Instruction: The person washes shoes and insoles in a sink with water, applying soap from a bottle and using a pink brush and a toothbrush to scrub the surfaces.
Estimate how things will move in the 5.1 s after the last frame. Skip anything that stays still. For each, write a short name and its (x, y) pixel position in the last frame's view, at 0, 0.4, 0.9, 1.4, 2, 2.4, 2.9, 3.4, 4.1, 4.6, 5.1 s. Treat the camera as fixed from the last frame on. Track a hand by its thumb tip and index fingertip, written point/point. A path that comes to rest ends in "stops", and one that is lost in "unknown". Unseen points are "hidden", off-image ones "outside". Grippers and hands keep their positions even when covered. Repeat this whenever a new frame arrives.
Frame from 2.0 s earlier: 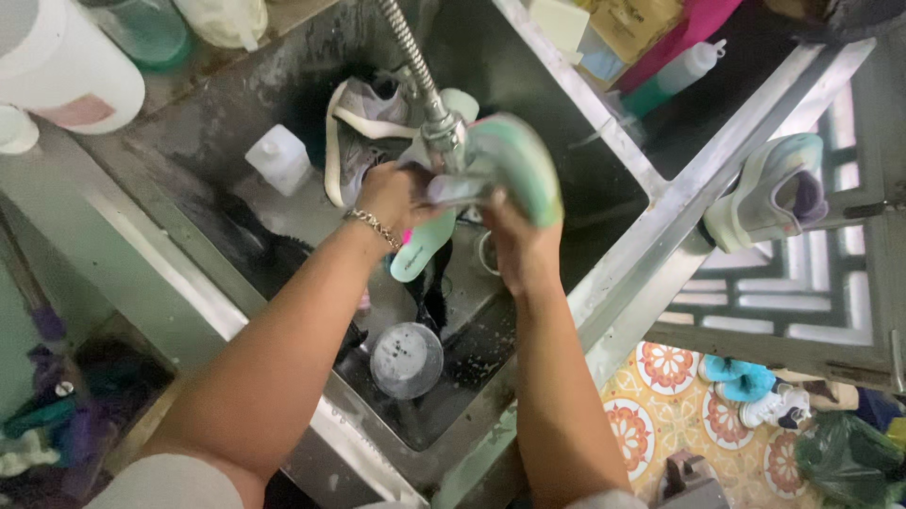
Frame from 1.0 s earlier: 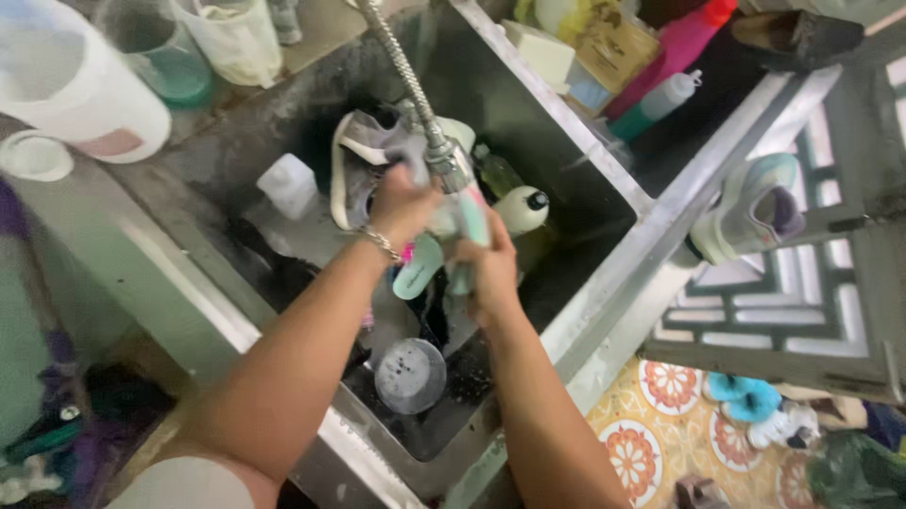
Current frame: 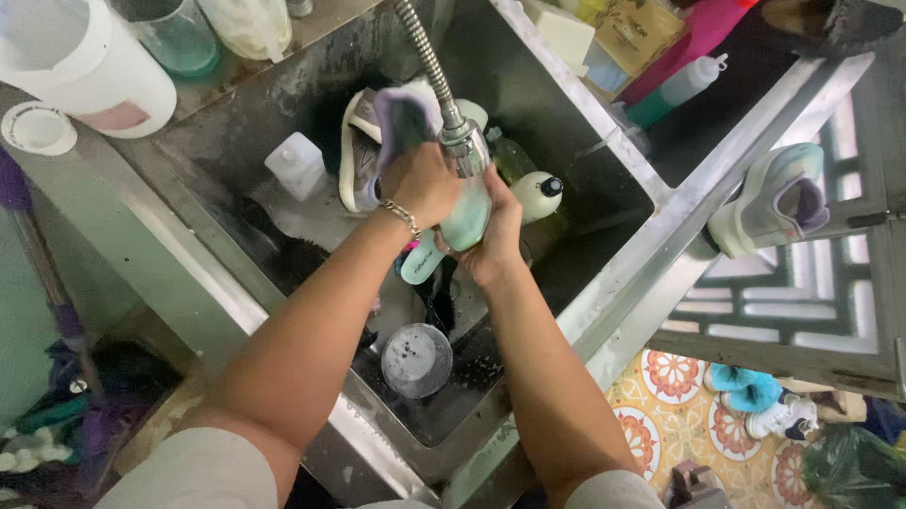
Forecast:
mint and lavender sneaker: (446, 177) (449, 187) (464, 194) (463, 204) (678, 395) (610, 371) hidden hidden hidden hidden hidden
blue and white toothbrush: hidden hidden hidden hidden hidden hidden hidden (405, 290) (387, 253) (374, 227) outside
left hand: (464, 164)/(454, 188) (469, 178)/(467, 186) (510, 162)/(484, 198) (428, 178)/(440, 174) (434, 191)/(443, 173) (403, 253)/(410, 245) (386, 280)/(368, 254) (243, 231)/(208, 243) (240, 214)/(223, 244) (230, 212)/(222, 239) (246, 208)/(217, 251)
right hand: (484, 165)/(451, 187) (488, 176)/(455, 198) (506, 186)/(471, 207) (476, 276)/(515, 223) (671, 418)/(699, 411) (611, 365)/(616, 389) (644, 407)/(631, 398) (583, 268)/(574, 276) (411, 264)/(407, 259) (382, 224)/(383, 230) outside

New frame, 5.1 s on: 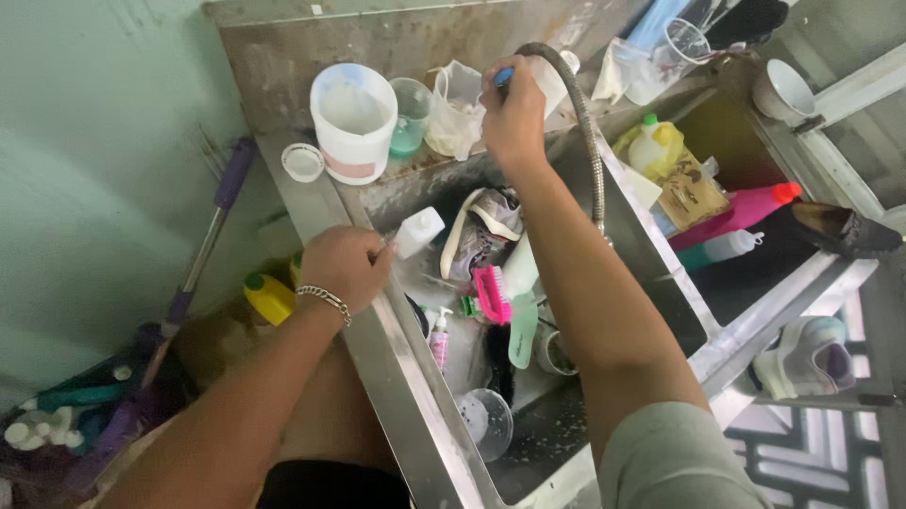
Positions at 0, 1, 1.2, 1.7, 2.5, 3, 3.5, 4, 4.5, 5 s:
blue and white toothbrush: (503, 78) (522, 109) (527, 107) (541, 95) (805, 74) outside (630, 351) (554, 337) (583, 320) (592, 314)
white shoelaces: (452, 122) (454, 96) (459, 85) (465, 50) (599, 58) (645, 192) (567, 310) (507, 329) stops
left hand: (393, 248)/(364, 274) (384, 244)/(371, 268) (382, 246)/(372, 268) (387, 242)/(365, 268) (379, 227)/(356, 263) (378, 227)/(352, 265) (371, 229)/(369, 253) (367, 225)/(344, 260) (362, 223)/(336, 255) (359, 221)/(333, 252)
right hand: (492, 80)/(492, 77) (525, 97)/(533, 99) (537, 97)/(544, 104) (558, 90)/(562, 97) (840, 101)/(836, 87) outside (668, 365)/(668, 361) (544, 333)/(545, 326) (603, 309)/(597, 309) (614, 307)/(607, 306)

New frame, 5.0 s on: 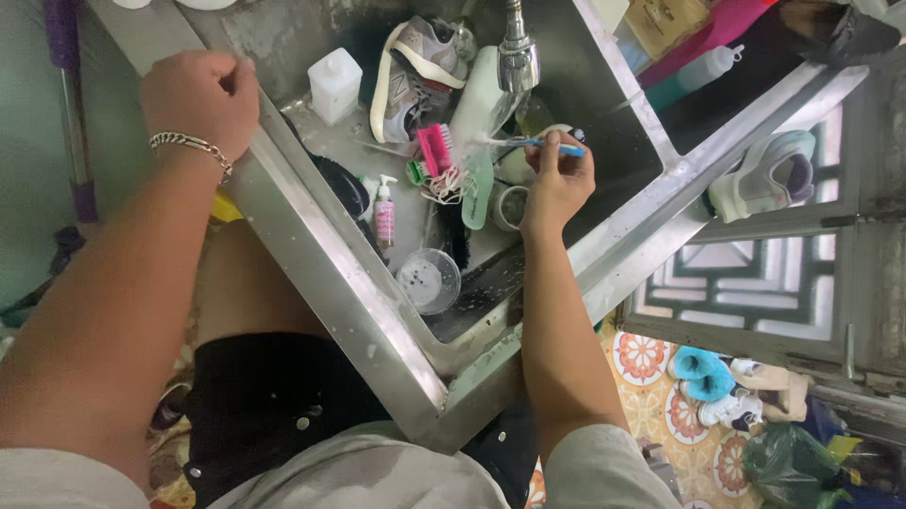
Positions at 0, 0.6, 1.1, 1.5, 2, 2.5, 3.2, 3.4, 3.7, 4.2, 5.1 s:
blue and white toothbrush: (529, 143) (548, 134) (559, 136) (561, 136) (560, 133) (562, 132) (563, 131) (562, 131) (564, 133) (506, 143) (468, 131)
white shoelaces: (446, 184) (446, 184) (446, 184) (446, 184) (446, 184) (446, 184) (446, 184) (446, 184) (446, 184) (446, 184) (418, 125)
left hand: (246, 65)/(217, 104) (240, 63)/(211, 102) (239, 58)/(215, 106) (242, 62)/(215, 104) (234, 63)/(210, 99) (239, 66)/(217, 99) (236, 59)/(211, 100) (238, 60)/(214, 99) (240, 61)/(218, 94) (238, 55)/(213, 98) (259, 64)/(238, 109)
right hand: (557, 133)/(552, 136) (582, 133)/(577, 135) (604, 144)/(598, 145) (609, 146)/(601, 150) (604, 146)/(601, 146) (605, 150)/(609, 146) (606, 149)/(608, 144) (604, 149)/(607, 143) (604, 148)/(607, 144) (505, 173)/(503, 140) (441, 114)/(440, 124)

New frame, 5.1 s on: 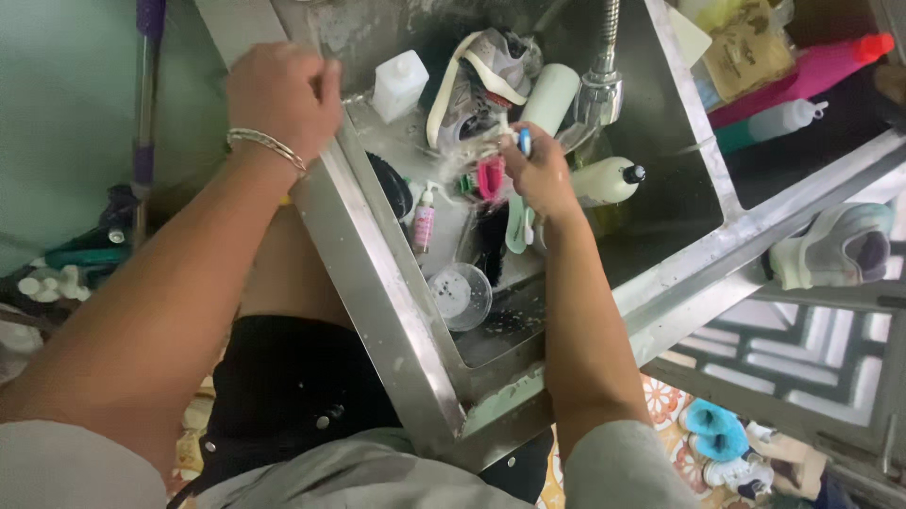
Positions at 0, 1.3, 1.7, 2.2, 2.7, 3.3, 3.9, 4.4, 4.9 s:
blue and white toothbrush: (525, 158) (515, 180) (523, 193) (525, 193) (523, 174) (529, 158) outside outside (527, 108)
white shoelaces: (478, 147) (450, 135) (479, 149) (487, 152) (455, 145) (435, 141) (427, 133) (431, 107) (435, 152)
left hand: (331, 64)/(303, 106) (448, 136)/(432, 122) (474, 142)/(475, 169) (488, 178)/(484, 171) (473, 132)/(480, 105) (448, 91)/(461, 67) (431, 86)/(437, 65) (437, 86)/(441, 69) (467, 97)/(470, 78)
right hand: (501, 137)/(498, 147) (475, 166)/(469, 158) (512, 135)/(502, 123) (525, 126)/(522, 116) (495, 151)/(502, 178) (530, 122)/(514, 115) outside outside (560, 123)/(566, 137)

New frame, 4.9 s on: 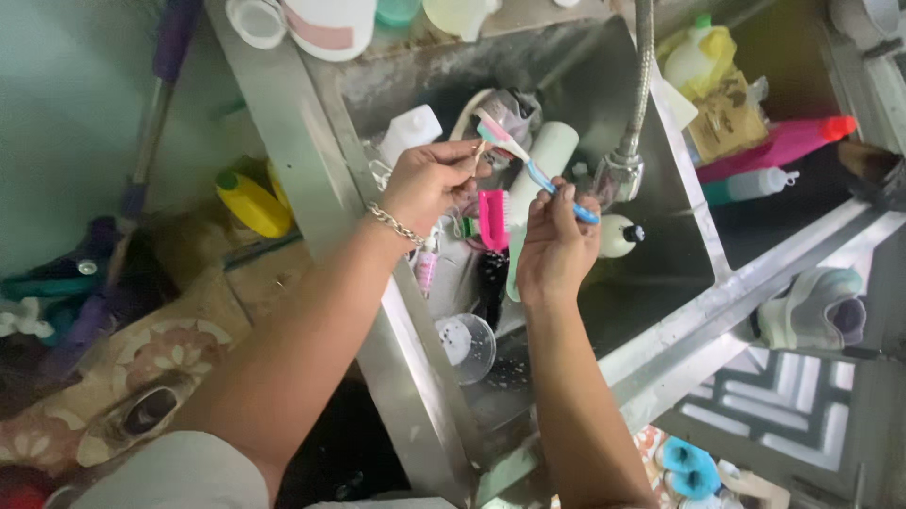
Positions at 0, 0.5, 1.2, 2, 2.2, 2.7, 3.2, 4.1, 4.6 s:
blue and white toothbrush: (539, 174) (530, 197) (548, 191) (535, 201) (554, 193) (562, 207) (630, 208) outside hidden
white shoelaces: (450, 212) (455, 212) (461, 210) (455, 216) (454, 217) (411, 197) stops
left hand: (480, 158)/(483, 140) (486, 165)/(493, 151) (485, 175)/(492, 158) (487, 174)/(496, 160) (477, 170)/(482, 154) (440, 159)/(405, 146) (566, 224)/(561, 234) (560, 200)/(561, 214) (582, 209)/(575, 223)
right hand: (571, 190)/(576, 204) (571, 206)/(578, 218) (587, 206)/(590, 219) (582, 209)/(587, 225) (595, 208)/(601, 220) (600, 217)/(612, 229) (672, 221)/(675, 236) outside unknown

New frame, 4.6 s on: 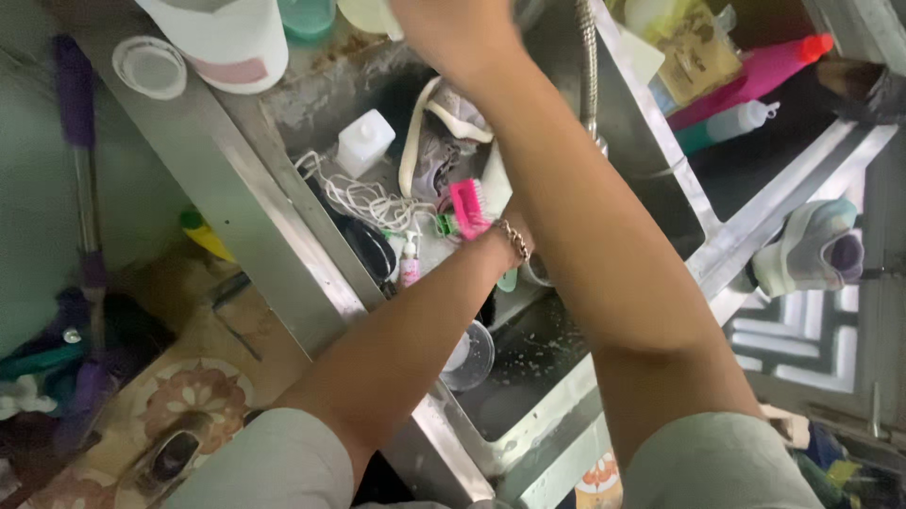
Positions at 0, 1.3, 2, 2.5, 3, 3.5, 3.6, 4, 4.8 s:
mint and lavender sneaker: (810, 249) (810, 249) (542, 266) (547, 251) (487, 294) (498, 296) (488, 290) (496, 295) (432, 390)
pink scrub brush: (469, 208) (469, 208) (469, 208) (469, 208) (469, 208) hidden hidden hidden (455, 193)
left hand: (563, 192)/(558, 207) (528, 179)/(535, 186) (479, 37)/(469, 19) (412, 47)/(415, 40) (464, 307)/(448, 232) (440, 318)/(447, 281) (420, 302)/(414, 280) (452, 318)/(447, 349) (458, 465)/(413, 463)

